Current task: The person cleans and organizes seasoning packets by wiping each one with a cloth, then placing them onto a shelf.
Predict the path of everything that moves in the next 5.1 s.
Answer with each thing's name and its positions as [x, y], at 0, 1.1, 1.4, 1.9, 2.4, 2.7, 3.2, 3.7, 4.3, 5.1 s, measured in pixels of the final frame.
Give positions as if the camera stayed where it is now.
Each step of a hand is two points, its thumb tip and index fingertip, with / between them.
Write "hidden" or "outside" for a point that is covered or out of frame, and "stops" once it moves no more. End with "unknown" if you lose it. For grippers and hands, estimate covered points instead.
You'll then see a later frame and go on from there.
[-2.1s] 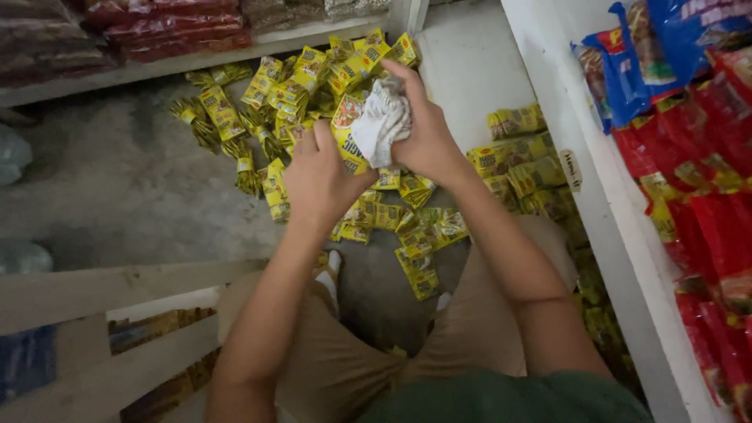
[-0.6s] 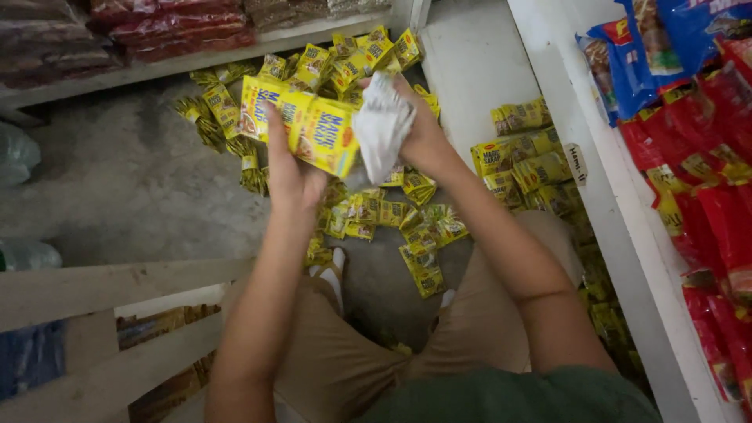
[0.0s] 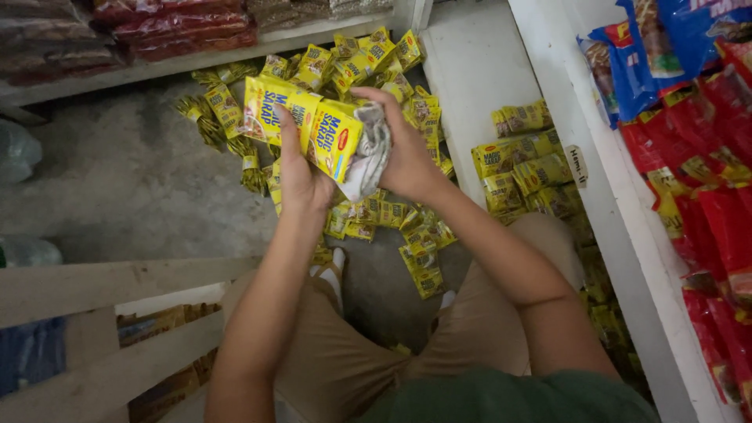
bundle of yellow seasoning packets: [303, 123] [302, 129] [310, 132] [310, 127] [333, 125] [365, 129] [373, 155] [359, 151] [347, 151] [364, 146]
crumpled white cloth: [369, 153] [369, 154] [384, 156] [377, 155] [394, 169] [401, 146] [413, 119] [388, 143] [382, 145] [412, 137]
left hand: [276, 114]/[307, 101] [278, 114]/[308, 103] [280, 114]/[309, 105] [282, 107]/[313, 98] [307, 100]/[350, 103] [350, 112]/[382, 126] [387, 174]/[381, 146] [387, 178]/[366, 145] [376, 174]/[346, 153] [386, 173]/[355, 139]
right hand: [344, 167]/[358, 95] [345, 168]/[354, 107] [361, 163]/[355, 112] [353, 161]/[364, 106] [364, 153]/[369, 137] [373, 134]/[387, 83] [384, 118]/[413, 57] [373, 138]/[373, 96] [364, 145]/[358, 107] [382, 126]/[377, 103]

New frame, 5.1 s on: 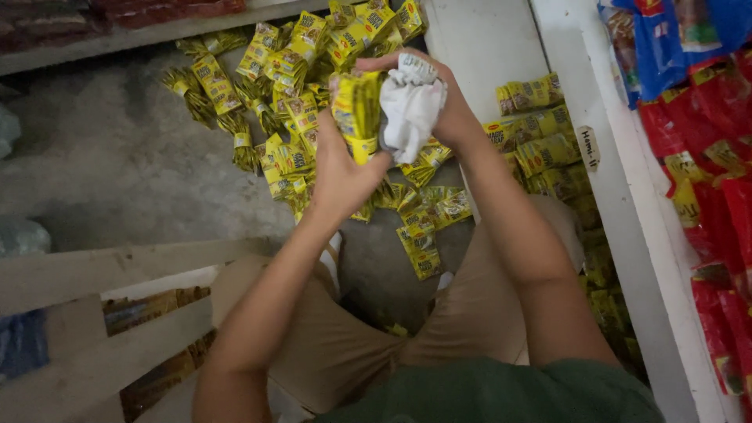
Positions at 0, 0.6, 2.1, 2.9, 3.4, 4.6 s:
bundle of yellow seasoning packets: [360, 121] [356, 101] [370, 98] [368, 101] [368, 97] [384, 107]
crumpled white cloth: [411, 108] [403, 99] [422, 97] [429, 83] [422, 88] [443, 108]
left hand: [384, 149]/[349, 113] [376, 140]/[332, 86] [404, 128]/[362, 89] [398, 124]/[353, 83] [398, 129]/[344, 77] [409, 130]/[366, 58]
right hand: [378, 97]/[371, 71] [385, 97]/[392, 61] [390, 102]/[389, 36] [409, 99]/[426, 35] [399, 93]/[413, 49] [421, 100]/[429, 79]

